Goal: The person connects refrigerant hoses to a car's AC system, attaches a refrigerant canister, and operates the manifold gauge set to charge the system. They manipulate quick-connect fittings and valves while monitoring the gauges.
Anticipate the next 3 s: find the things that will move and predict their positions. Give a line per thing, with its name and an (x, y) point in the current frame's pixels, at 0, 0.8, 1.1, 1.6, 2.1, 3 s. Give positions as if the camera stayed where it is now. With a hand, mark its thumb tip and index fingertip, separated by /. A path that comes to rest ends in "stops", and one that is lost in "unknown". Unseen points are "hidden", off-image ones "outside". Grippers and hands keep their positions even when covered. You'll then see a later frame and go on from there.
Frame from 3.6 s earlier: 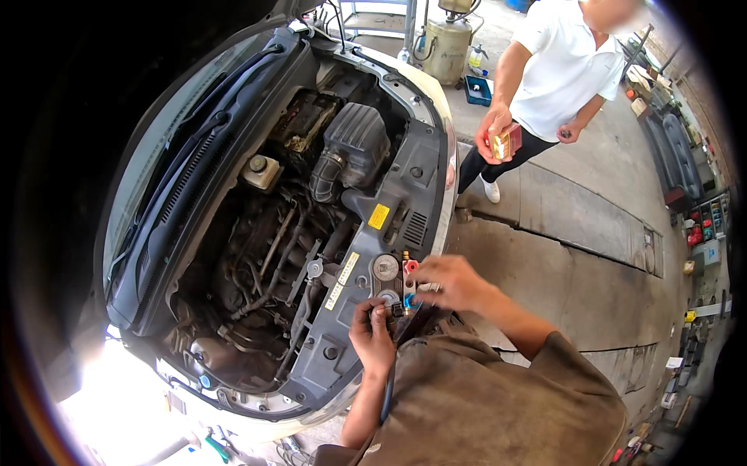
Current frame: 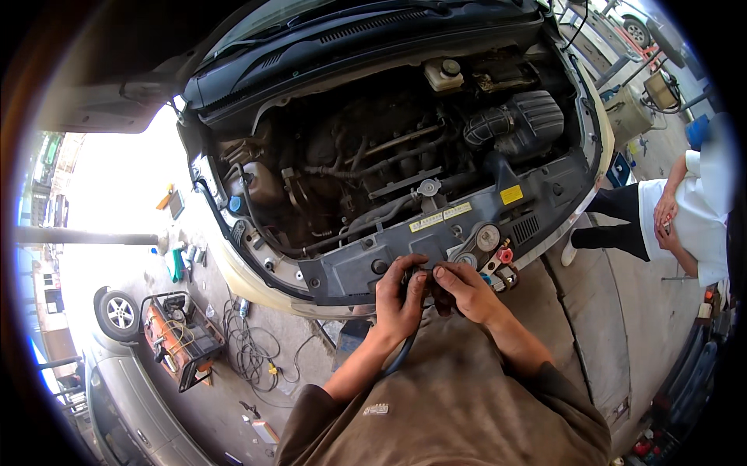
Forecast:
blue refrigerant hose with quick coupler: (404, 349) (408, 337) (401, 343) (448, 261) (426, 232) (444, 253)
left hand: (423, 273)/(421, 258) (424, 263)/(427, 254) (420, 250)/(422, 242) (442, 259)/(436, 243) (414, 246)/(405, 230) (435, 263)/(427, 250)
right hand: (439, 268)/(428, 287) (438, 258)/(440, 282) (435, 271)/(436, 248) (453, 238)/(447, 258) (434, 212)/(428, 222) (452, 234)/(452, 250)

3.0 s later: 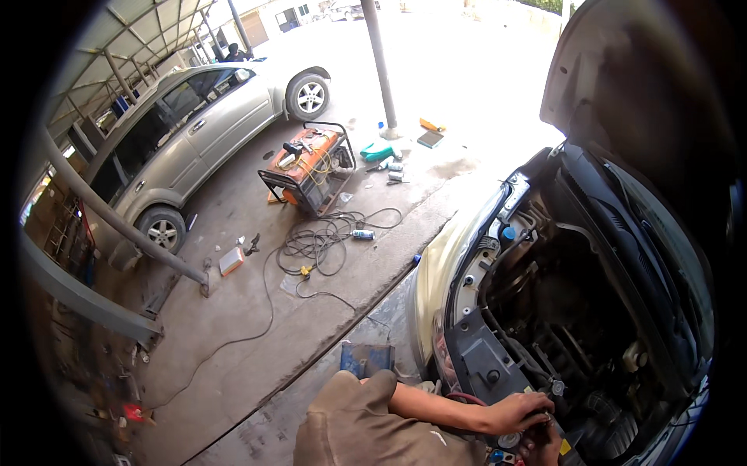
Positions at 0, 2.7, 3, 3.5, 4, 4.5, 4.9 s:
blue refrigerant hose with quick coupler: (542, 419) (478, 422) (482, 445) (542, 413) (509, 344) (503, 347) (499, 340)
red refrigerant hose with quick coupler: (465, 397) hidden hidden (435, 391) (439, 342) (446, 303) (437, 305)
left hand: (543, 418)/(550, 408) (544, 390)/(548, 381) (545, 403)/(550, 393) (414, 324)/(420, 318) (432, 280)/(433, 279) (446, 282)/(443, 278) (437, 276)/(436, 272)
right hand: (552, 418)/(535, 423) outside/(635, 459) (543, 413)/(546, 395) (636, 352)/(611, 342) (544, 260)/(535, 273) (537, 274)/(533, 287) (531, 272)/(526, 284)

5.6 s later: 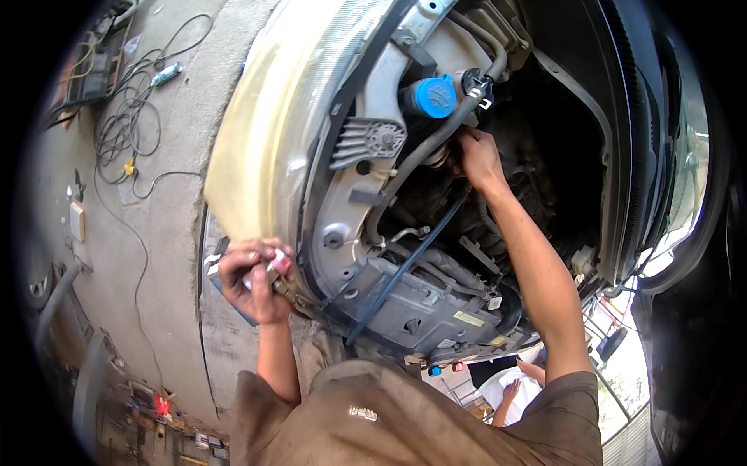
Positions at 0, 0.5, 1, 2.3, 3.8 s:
blue refrigerant hose with quick coupler: (410, 261) (401, 265) (395, 264) (369, 232) (368, 221)
red refrigerant hose with quick coupler: (280, 273) (280, 271) (285, 266) (284, 247) (286, 241)
left hand: (258, 269)/(254, 256) (272, 259)/(266, 250) (271, 256)/(267, 248) (265, 233)/(265, 227) (269, 225)/(269, 221)
right hand: (461, 131)/(450, 135) (463, 156)/(468, 137) (468, 158)/(478, 137) (460, 125)/(472, 138) (458, 123)/(469, 131)

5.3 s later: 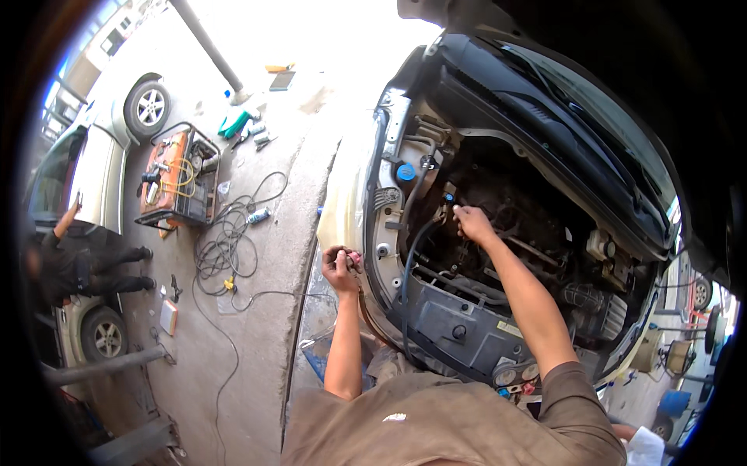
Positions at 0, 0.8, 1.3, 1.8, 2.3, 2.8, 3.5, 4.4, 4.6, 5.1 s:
red refrigerant hose with quick coupler: (362, 305) (506, 405) (543, 408) (602, 376) (453, 305) (436, 326) (437, 309) (479, 297) (439, 301) (507, 307)
left hand: (339, 252)/(340, 250) (514, 414)/(524, 402) (506, 408)/(506, 396) (502, 396)/(495, 406) (439, 333)/(445, 334) (371, 275)/(364, 264) (364, 269)/(360, 258) (504, 284)/(481, 232) (525, 302)/(509, 229) (502, 331)/(504, 315)
right hand: (452, 210)/(454, 225) (507, 401)/(491, 376) (620, 406)/(620, 396) unknown

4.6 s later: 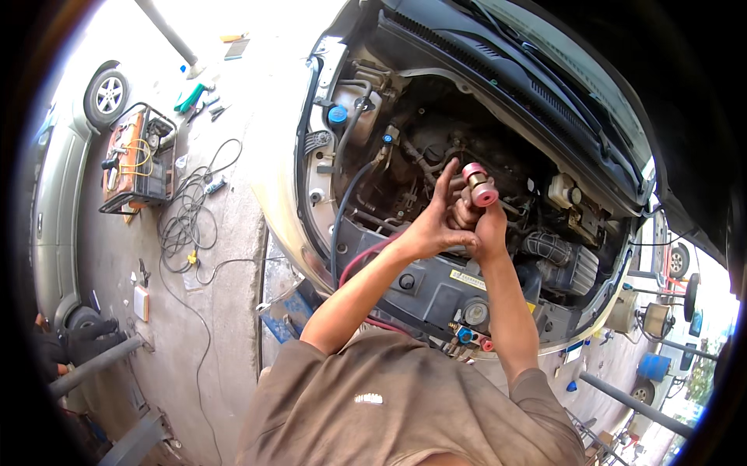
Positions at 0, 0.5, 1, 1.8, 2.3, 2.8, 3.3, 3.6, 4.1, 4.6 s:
red refrigerant hose with quick coupler: (379, 247) (465, 259) (454, 258) (424, 295) (375, 288) (394, 299) (397, 300) (394, 298) (389, 295) (386, 294)
left hand: (478, 248)/(457, 166) (460, 284)/(462, 267) (463, 278)/(457, 261) (382, 257)/(378, 239) (291, 221)/(284, 207) (288, 225)/(287, 215) stops
right hand: (489, 182)/(470, 199) (460, 196)/(454, 208) (412, 216)/(420, 222) (396, 215)/(403, 223) (402, 218)/(402, 227) (402, 210)/(410, 226) (401, 212)/(408, 227) (404, 212)/(406, 225) (407, 216)/(412, 214) (413, 210)/(424, 212)

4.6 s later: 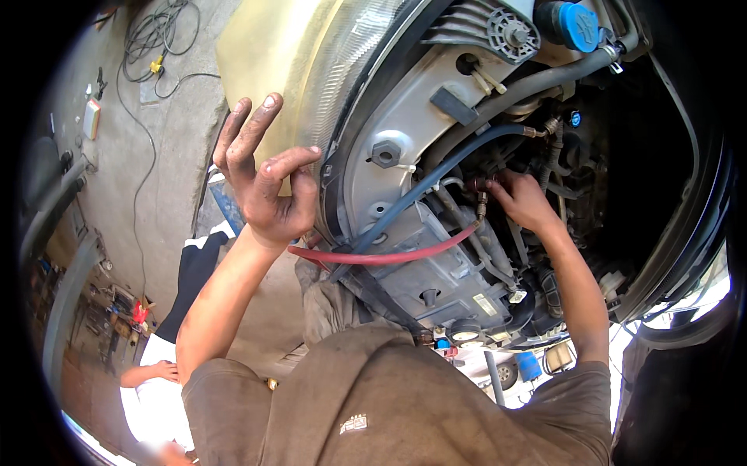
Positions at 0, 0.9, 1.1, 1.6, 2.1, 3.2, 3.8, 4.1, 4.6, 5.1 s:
red refrigerant hose with quick coupler: (391, 259) (363, 235) (363, 235) (358, 233) (356, 239) (361, 208) (359, 202) (363, 218) (365, 211) (356, 222)
left hand: (292, 159)/(308, 149) (310, 140)/(325, 132) (310, 137)/(322, 126) (314, 133)/(325, 122) (313, 134)/(322, 122) (311, 133)/(319, 121) (312, 129)/(321, 118) (307, 130)/(315, 117) (309, 129)/(315, 115) (315, 133)/(322, 122)
right hand: (491, 182)/(498, 186) (496, 161)/(503, 160) (491, 164)/(501, 163) (491, 156)/(504, 162) (489, 158)/(493, 163) (476, 161)/(485, 161) (470, 170)/(481, 169) (468, 177)/(487, 176) (472, 172)/(488, 173) (555, 112)/(573, 96)

